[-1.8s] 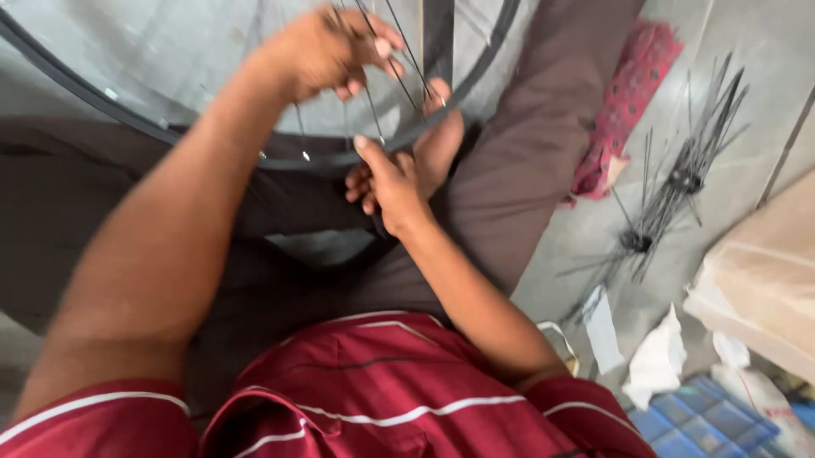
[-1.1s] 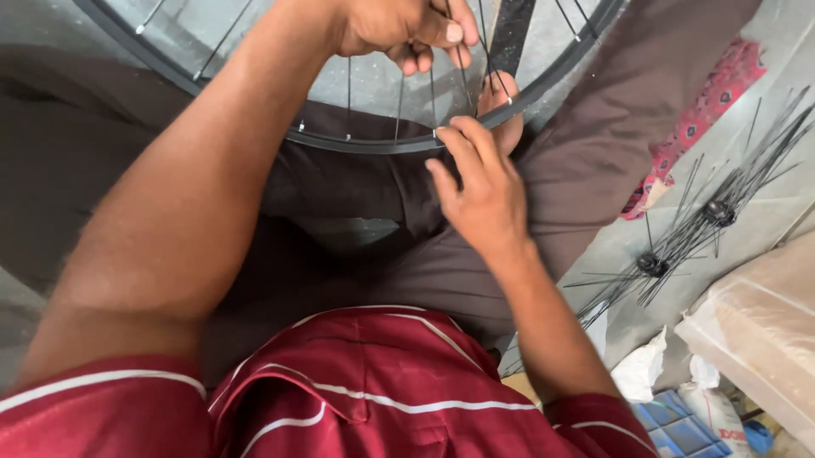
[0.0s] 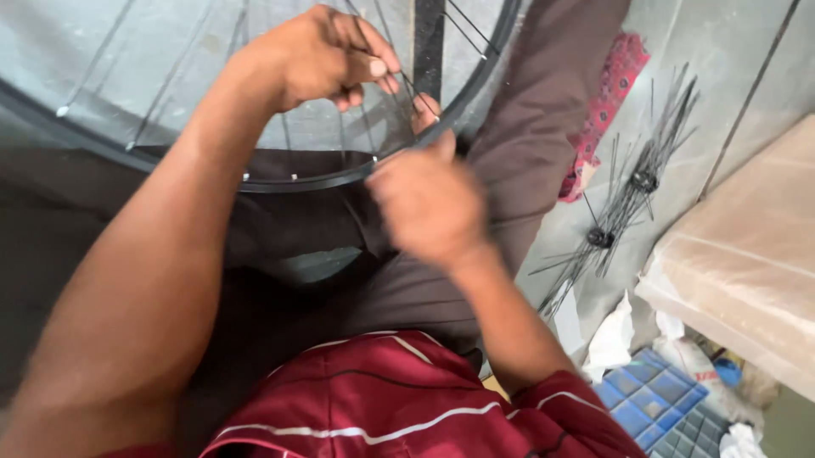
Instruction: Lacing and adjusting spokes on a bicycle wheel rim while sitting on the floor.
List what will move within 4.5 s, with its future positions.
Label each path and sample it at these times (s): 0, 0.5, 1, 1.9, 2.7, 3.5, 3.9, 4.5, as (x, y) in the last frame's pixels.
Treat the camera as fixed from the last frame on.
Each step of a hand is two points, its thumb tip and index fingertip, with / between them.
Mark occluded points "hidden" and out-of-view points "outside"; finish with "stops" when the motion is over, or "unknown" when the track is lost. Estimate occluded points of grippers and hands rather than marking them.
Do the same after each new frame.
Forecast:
black spoked bicycle wheel: (242, 64) (299, 72) (287, 48) (268, 63) (268, 56) (263, 44) stops
left hand: (381, 69)/(390, 70) (388, 64)/(395, 66) (391, 82)/(395, 77) (371, 56)/(376, 56) (371, 52)/(374, 54) (375, 50)/(378, 51) (376, 50)/(376, 54) (376, 49)/(382, 49)
right hand: (407, 183)/(399, 177) (572, 145)/(564, 140) (576, 133)/(573, 127) (406, 130)/(419, 116) (408, 125)/(420, 114) (400, 118)/(399, 112) stops

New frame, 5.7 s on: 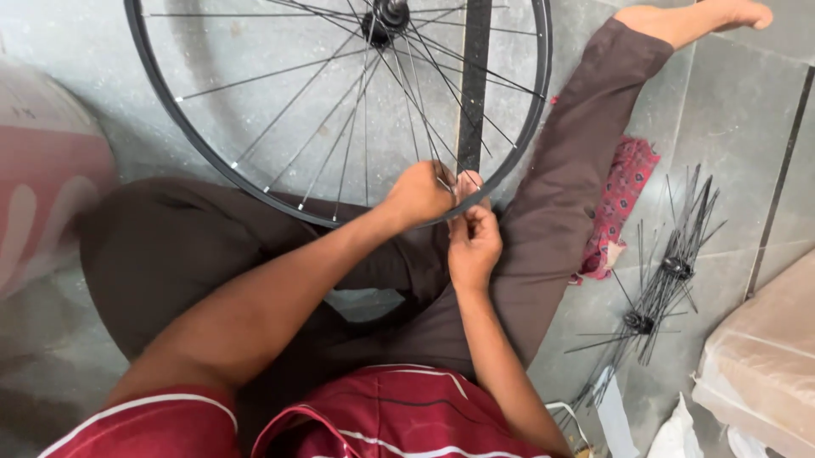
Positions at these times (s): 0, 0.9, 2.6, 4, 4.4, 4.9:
black spoked bicycle wheel: (357, 76) (365, 96) (356, 72) (355, 142) (374, 139) (361, 133)
left hand: (461, 186)/(446, 182) (461, 185)/(448, 175) (462, 173)/(449, 167) (456, 184)/(448, 177) (468, 185)/(456, 170) (464, 181)/(453, 167)
right hand: (456, 210)/(462, 207) (466, 213)/(465, 215) outside (624, 88)/(607, 99) (538, 153)/(532, 144) (587, 77)/(566, 81)

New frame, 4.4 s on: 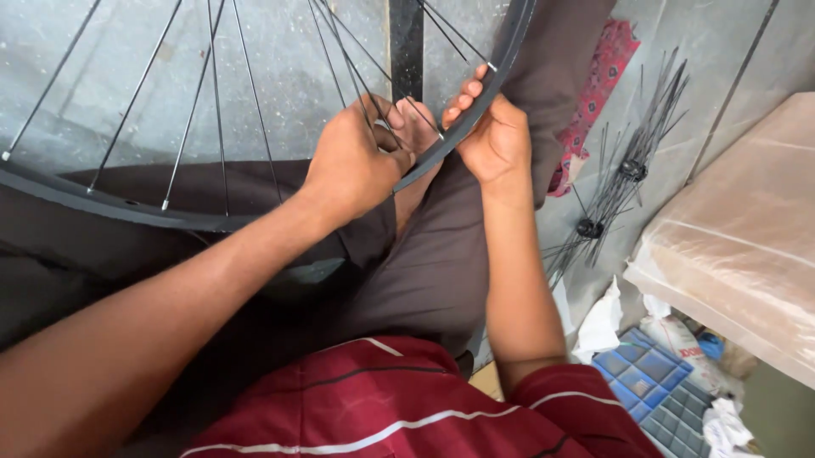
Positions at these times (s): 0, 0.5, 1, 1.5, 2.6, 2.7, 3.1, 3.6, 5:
black spoked bicycle wheel: (261, 95) (239, 88) (233, 81) (244, 100) (234, 80) (240, 80) (319, 52) (298, 65) (245, 67)
left hand: (407, 147)/(389, 127) (401, 141)/(383, 123) (396, 135)/(378, 124) (375, 128)/(374, 100) (345, 143)/(308, 114) (341, 163)/(315, 142) (363, 121)/(356, 121) (373, 105)/(372, 100) (369, 100)/(354, 93)
right hand: (492, 82)/(483, 71) outside unknown

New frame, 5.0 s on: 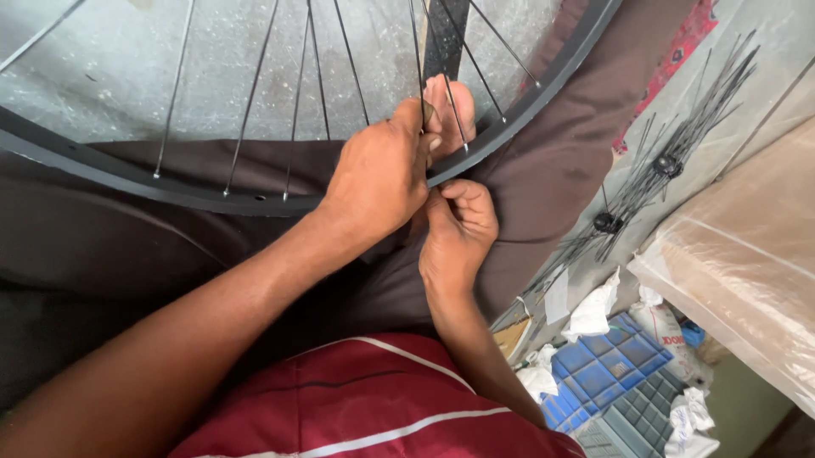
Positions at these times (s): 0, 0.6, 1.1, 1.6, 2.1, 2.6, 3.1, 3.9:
black spoked bicycle wheel: (299, 83) (293, 82) (289, 82) (284, 80) (260, 31) outside outside outside
left hand: (429, 141)/(415, 131) (431, 140)/(420, 128) (426, 137)/(415, 130) (427, 135)/(416, 125) (425, 161)/(411, 125) (450, 172)/(411, 136) (422, 186)/(410, 134) (440, 167)/(445, 99)
right hand: (433, 190)/(446, 189) (431, 182)/(435, 176) (427, 186)/(425, 185) (425, 187)/(427, 182) (424, 189)/(433, 180) (425, 209)/(430, 210) (423, 205)/(428, 200) outside

